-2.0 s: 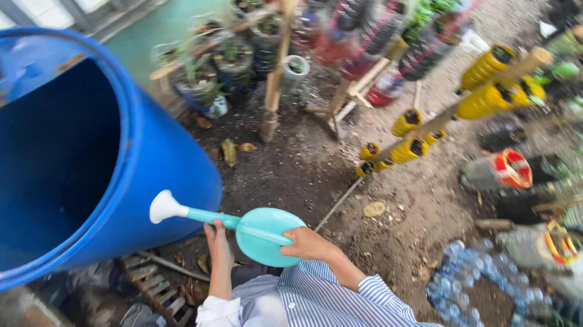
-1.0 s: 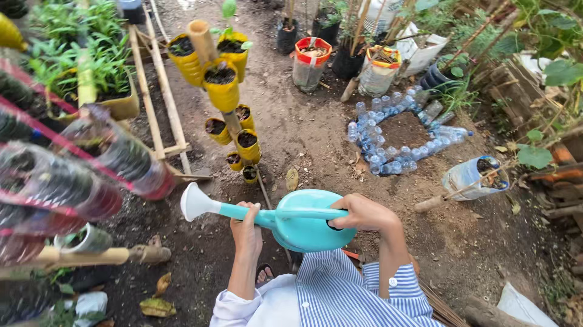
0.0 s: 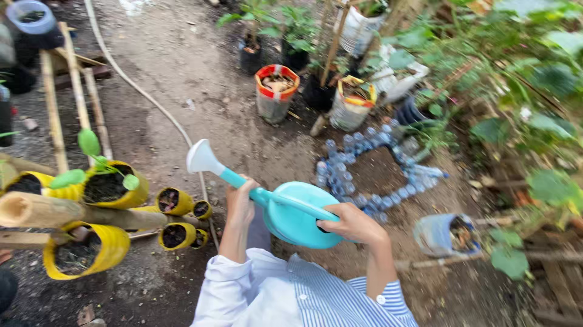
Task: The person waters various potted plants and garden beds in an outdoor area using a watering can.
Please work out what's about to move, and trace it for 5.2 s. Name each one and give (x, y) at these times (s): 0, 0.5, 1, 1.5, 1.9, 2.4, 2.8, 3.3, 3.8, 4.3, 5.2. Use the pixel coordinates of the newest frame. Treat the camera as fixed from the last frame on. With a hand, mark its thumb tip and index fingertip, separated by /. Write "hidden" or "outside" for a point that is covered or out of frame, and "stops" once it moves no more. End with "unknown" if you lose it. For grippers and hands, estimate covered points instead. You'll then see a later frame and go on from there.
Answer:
turquoise watering can with white sprinkler head: (300, 213) (258, 126) (209, 60) (160, 7) outside outside outside outside outside outside outside
left hand: (255, 183)/(248, 181) (214, 116)/(209, 116) (163, 69)/(159, 71) (119, 30)/(112, 32) outside outside outside outside outside outside outside
right hand: (320, 223)/(321, 221) (275, 124)/(284, 127) (218, 41)/(230, 45) outside outside outside outside outside outside outside outside

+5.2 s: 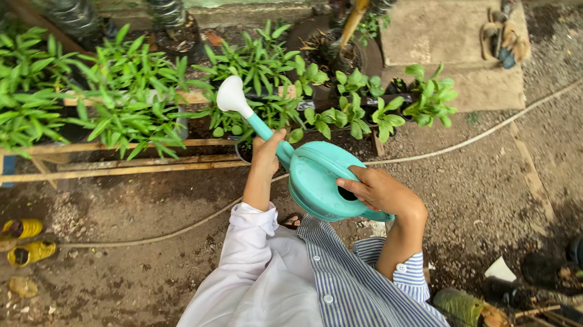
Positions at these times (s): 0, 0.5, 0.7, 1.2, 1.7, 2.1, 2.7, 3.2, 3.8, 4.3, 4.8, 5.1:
turquoise watering can with white sprinkler head: (323, 178) (246, 165) (230, 164) (265, 172) (322, 200) (378, 197) (396, 179) (449, 166) (501, 152) (514, 134) (479, 120) (453, 118)
left hand: (282, 130)/(277, 132) (187, 119)/(188, 127) (174, 117)/(174, 124) (239, 106)/(234, 116) (321, 132)/(312, 140) (364, 135)/(356, 143) (364, 121)/(356, 124) (421, 115)/(415, 119) (474, 107)/(467, 114) (467, 96)/(462, 99) (423, 88)/(417, 94) (394, 90)/(388, 96)
right hand: (338, 183)/(351, 191) (243, 166)/(265, 168) (225, 166)/(248, 169) (271, 177)/(288, 192) (339, 207)/(341, 226) (400, 203)/(402, 221) (427, 181)/(425, 189) (483, 161)/(480, 173) (541, 144)/(541, 163) (556, 126)/(552, 138) (520, 110)/(519, 119) (491, 106)/(493, 114)

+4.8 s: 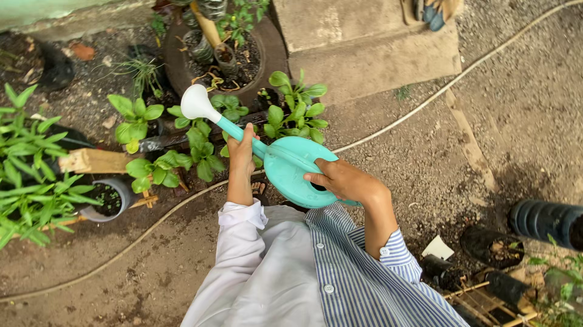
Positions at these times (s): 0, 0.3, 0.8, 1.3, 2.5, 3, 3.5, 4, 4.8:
turquoise watering can with white sprinkler head: (298, 170) (265, 172) (239, 172) (271, 178) (440, 224) (516, 194) (575, 141) outside outside
left hand: (250, 124)/(249, 131) (215, 134)/(215, 139) (192, 127)/(190, 133) (248, 112)/(242, 110) (446, 231)/(438, 236) (524, 204)/(508, 208) outside/(571, 155) outside outside
right hand: (305, 177)/(321, 178) (265, 180)/(284, 179) (231, 180)/(254, 181) (273, 195)/(281, 203) (439, 234)/(426, 227) (519, 212)/(490, 200) (576, 155)/(556, 146) outside outside

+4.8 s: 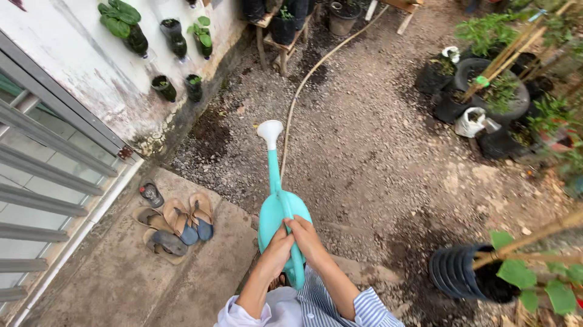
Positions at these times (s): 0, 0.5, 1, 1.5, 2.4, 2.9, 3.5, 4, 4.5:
turquoise watering can with white sprinkler head: (284, 223) (303, 149) (333, 110) (377, 78) (444, 71) (457, 39) (475, 18) (483, 9) (486, 10)
left hand: (298, 227)/(298, 216) (313, 156)/(313, 152) (311, 77)/(315, 80) (314, 42)/(314, 44) (391, 2)/(390, 3) outside outside outside outside
right hand: (289, 221)/(282, 224) (306, 149)/(302, 153) (336, 108)/(335, 112) (388, 74)/(384, 78) (454, 67)/(452, 70) (473, 36)/(469, 39) (490, 12)/(485, 16) (498, 4)/(493, 8) (498, 5)/(494, 9)

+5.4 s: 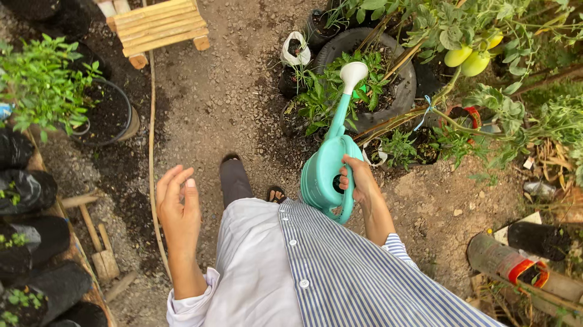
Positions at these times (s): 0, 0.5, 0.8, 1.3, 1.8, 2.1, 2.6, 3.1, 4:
turquoise watering can with white sprinkler head: (332, 171) (309, 151) (302, 142) (311, 125) (316, 102) (311, 80) (301, 47) (306, 50) (311, 47)
left hand: (190, 181)/(190, 169) (151, 90)/(157, 82) (159, 65)/(166, 59) (187, 54)/(192, 49) (182, 48)/(186, 44) outside outside outside outside
right hand: (345, 155)/(344, 162) (323, 143)/(321, 149) (315, 134)/(313, 142) (321, 116)/(322, 124) (324, 89)/(323, 99) (320, 66)/(319, 75) (310, 39)/(308, 49) (314, 40)/(312, 50) (322, 33)/(320, 44)

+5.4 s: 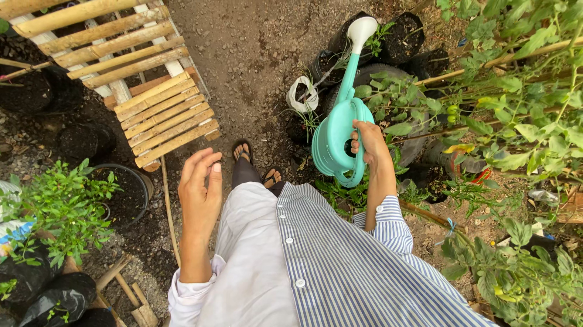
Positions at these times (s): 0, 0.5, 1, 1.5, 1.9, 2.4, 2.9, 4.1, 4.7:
turquoise watering can with white sprinkler head: (343, 136) (333, 119) (319, 116) (325, 106) (340, 80) (351, 56) (360, 51) outside outside
left hand: (217, 166)/(219, 155) (195, 88)/(199, 81) (193, 28)/(199, 22) (183, 13)/(190, 9) outside outside outside outside outside
right hand: (355, 120)/(354, 126) (347, 107)/(345, 113) (332, 110)/(331, 114) (341, 97)/(338, 101) (362, 69)/(360, 74) (369, 46)/(365, 51) (375, 45)/(372, 50) outside outside/(385, 3)

